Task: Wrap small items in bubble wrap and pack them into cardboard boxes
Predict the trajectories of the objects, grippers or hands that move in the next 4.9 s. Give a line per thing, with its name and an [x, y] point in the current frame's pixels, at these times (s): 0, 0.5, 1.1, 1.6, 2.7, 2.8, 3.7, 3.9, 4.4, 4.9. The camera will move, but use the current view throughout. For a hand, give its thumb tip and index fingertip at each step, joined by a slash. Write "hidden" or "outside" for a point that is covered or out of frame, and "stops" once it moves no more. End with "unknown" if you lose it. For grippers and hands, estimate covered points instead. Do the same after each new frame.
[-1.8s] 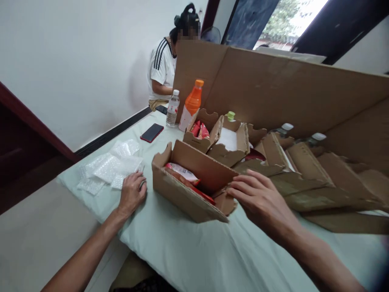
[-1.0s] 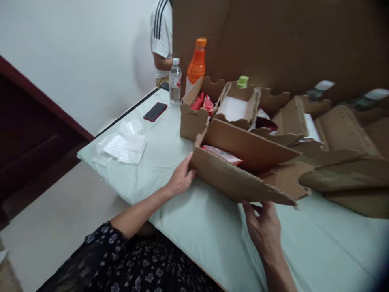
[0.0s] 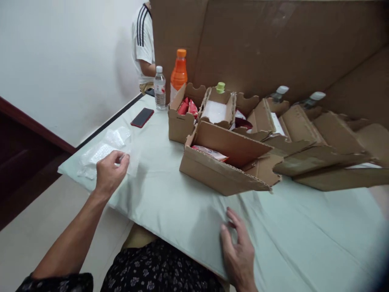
open cardboard box with red snack packets: [228, 162] [228, 162] [228, 162] [228, 162] [228, 162] [228, 162] [225, 161] [232, 156] stops
clear bubble wrap sheet: [125, 161] [167, 235] [211, 217] [203, 223] [199, 222] [199, 222] [217, 217] [217, 217] [217, 217] [207, 223]
left hand: [128, 154]/[128, 157] [173, 193]/[159, 203] [182, 194]/[173, 198] [165, 211]/[171, 194] [170, 220]/[171, 199] [170, 224]/[171, 200] [190, 174]/[186, 156] [199, 171]/[198, 155] [192, 196]/[197, 184] [179, 213]/[181, 192]
right hand: [222, 223]/[225, 208] [188, 221]/[209, 183] [248, 226]/[236, 219] [244, 249]/[240, 227] [231, 245]/[220, 236] [232, 246]/[221, 238] [235, 192]/[239, 181] [243, 180]/[243, 175] [242, 219]/[238, 207] [227, 239]/[236, 219]

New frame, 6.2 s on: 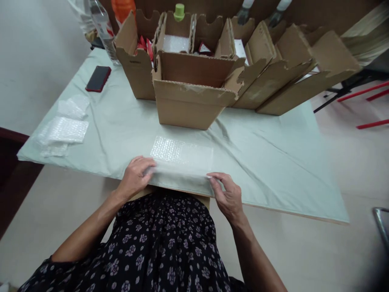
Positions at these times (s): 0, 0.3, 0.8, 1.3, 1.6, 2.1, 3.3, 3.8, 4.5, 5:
clear bubble wrap sheet: [181, 162] [183, 160] [182, 156] [183, 155] [185, 163] [180, 152] [178, 160] [174, 161] [192, 159] [250, 45]
left hand: [153, 170]/[158, 166] [155, 157]/[155, 158] [154, 155]/[151, 146] [159, 139]/[161, 136] [179, 155]/[186, 145] [170, 167]/[173, 155] [168, 163]/[170, 157] [173, 163]/[175, 161] [189, 164]/[191, 162] [184, 91]/[196, 80]
right hand: [210, 179]/[206, 175] [207, 172]/[210, 160] [204, 160]/[209, 153] [200, 174]/[206, 158] [190, 187]/[190, 176] [192, 167]/[188, 161] [184, 168]/[181, 163] [180, 168]/[178, 165] [197, 161]/[192, 158] [261, 47]/[263, 45]

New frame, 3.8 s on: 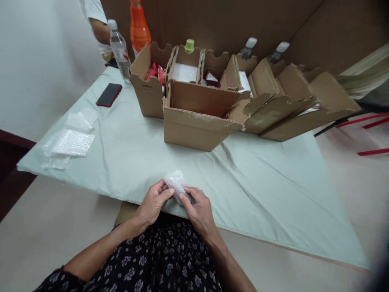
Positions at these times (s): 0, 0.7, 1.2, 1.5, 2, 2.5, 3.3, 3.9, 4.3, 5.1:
open cardboard box with red snack packets: [202, 116] [202, 116] [205, 115] [202, 115] [202, 115] [201, 115] [189, 142] [190, 132] [191, 141] [190, 145]
clear bubble wrap sheet: [176, 186] [196, 187] [257, 90] [221, 113] [220, 114] [218, 115] [209, 134] [205, 129] [206, 138] [208, 141]
left hand: [176, 189]/[177, 184] [193, 191]/[195, 189] [191, 120]/[203, 111] [191, 119]/[201, 118] [191, 119]/[201, 118] [163, 128]/[154, 104] [169, 151]/[163, 139] [166, 158]/[157, 137] [165, 160]/[158, 141] [167, 168]/[158, 150]
right hand: [182, 193]/[180, 189] [201, 190]/[196, 185] [267, 91]/[268, 88] [227, 110]/[229, 111] [208, 121]/[210, 124] [263, 118]/[257, 116] [205, 161]/[202, 159] [205, 160]/[205, 158] [202, 167]/[205, 159] [203, 176]/[210, 172]

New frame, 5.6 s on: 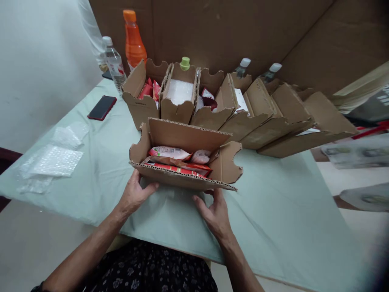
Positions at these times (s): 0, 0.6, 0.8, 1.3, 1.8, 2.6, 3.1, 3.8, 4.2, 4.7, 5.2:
open cardboard box with red snack packets: [182, 158] [183, 160] [184, 160] [186, 158] [186, 161] [98, 155] [100, 153] [82, 132] [96, 108] [107, 96] [113, 92]
clear bubble wrap sheet: [201, 157] [195, 157] [194, 158] [197, 158] [200, 158] [114, 135] [115, 133] [92, 117] [102, 99] [112, 89] [119, 83]
left hand: [157, 181]/[149, 164] [150, 185]/[144, 167] [150, 185]/[144, 169] [150, 185]/[144, 168] [153, 182]/[149, 166] [118, 207]/[99, 192] [116, 193]/[80, 182] [112, 168]/[58, 159] [117, 145]/[73, 128] [125, 130]/[88, 112] [128, 126]/[102, 109]
right hand: [197, 195]/[202, 188] [223, 155]/[211, 153] [202, 158]/[201, 159] [202, 159]/[200, 163] [232, 191]/[233, 176] [133, 152]/[134, 128] [138, 157]/[141, 136] [125, 166]/[118, 151] [126, 169]/[120, 162] stops

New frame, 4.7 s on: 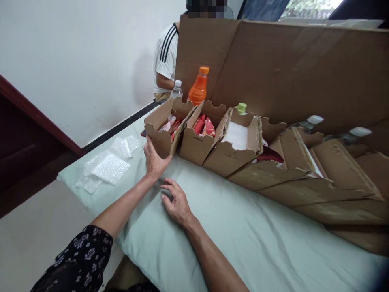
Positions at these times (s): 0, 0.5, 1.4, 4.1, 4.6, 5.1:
clear bubble wrap sheet: hidden hidden hidden [264, 253] [259, 246] [285, 272]
left hand: [169, 156]/[147, 134] [172, 152]/[157, 133] [241, 229]/[246, 226] [259, 256]/[263, 241] [246, 238]/[255, 240] [294, 276]/[263, 261]
right hand: [162, 196]/[158, 189] [162, 197]/[158, 189] outside outside unknown

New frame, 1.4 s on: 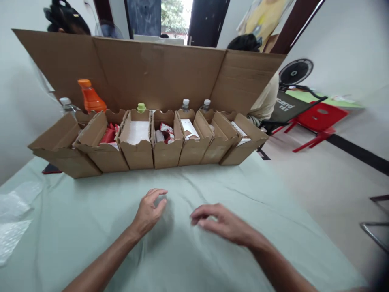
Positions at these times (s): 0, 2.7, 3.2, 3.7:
clear bubble wrap sheet: hidden [186, 204] [182, 202] [172, 210]
left hand: [163, 199]/[168, 194] [181, 209]/[184, 197] [173, 203]/[176, 200] [164, 210]/[162, 214]
right hand: [198, 223]/[191, 224] [223, 119]/[221, 119] unknown

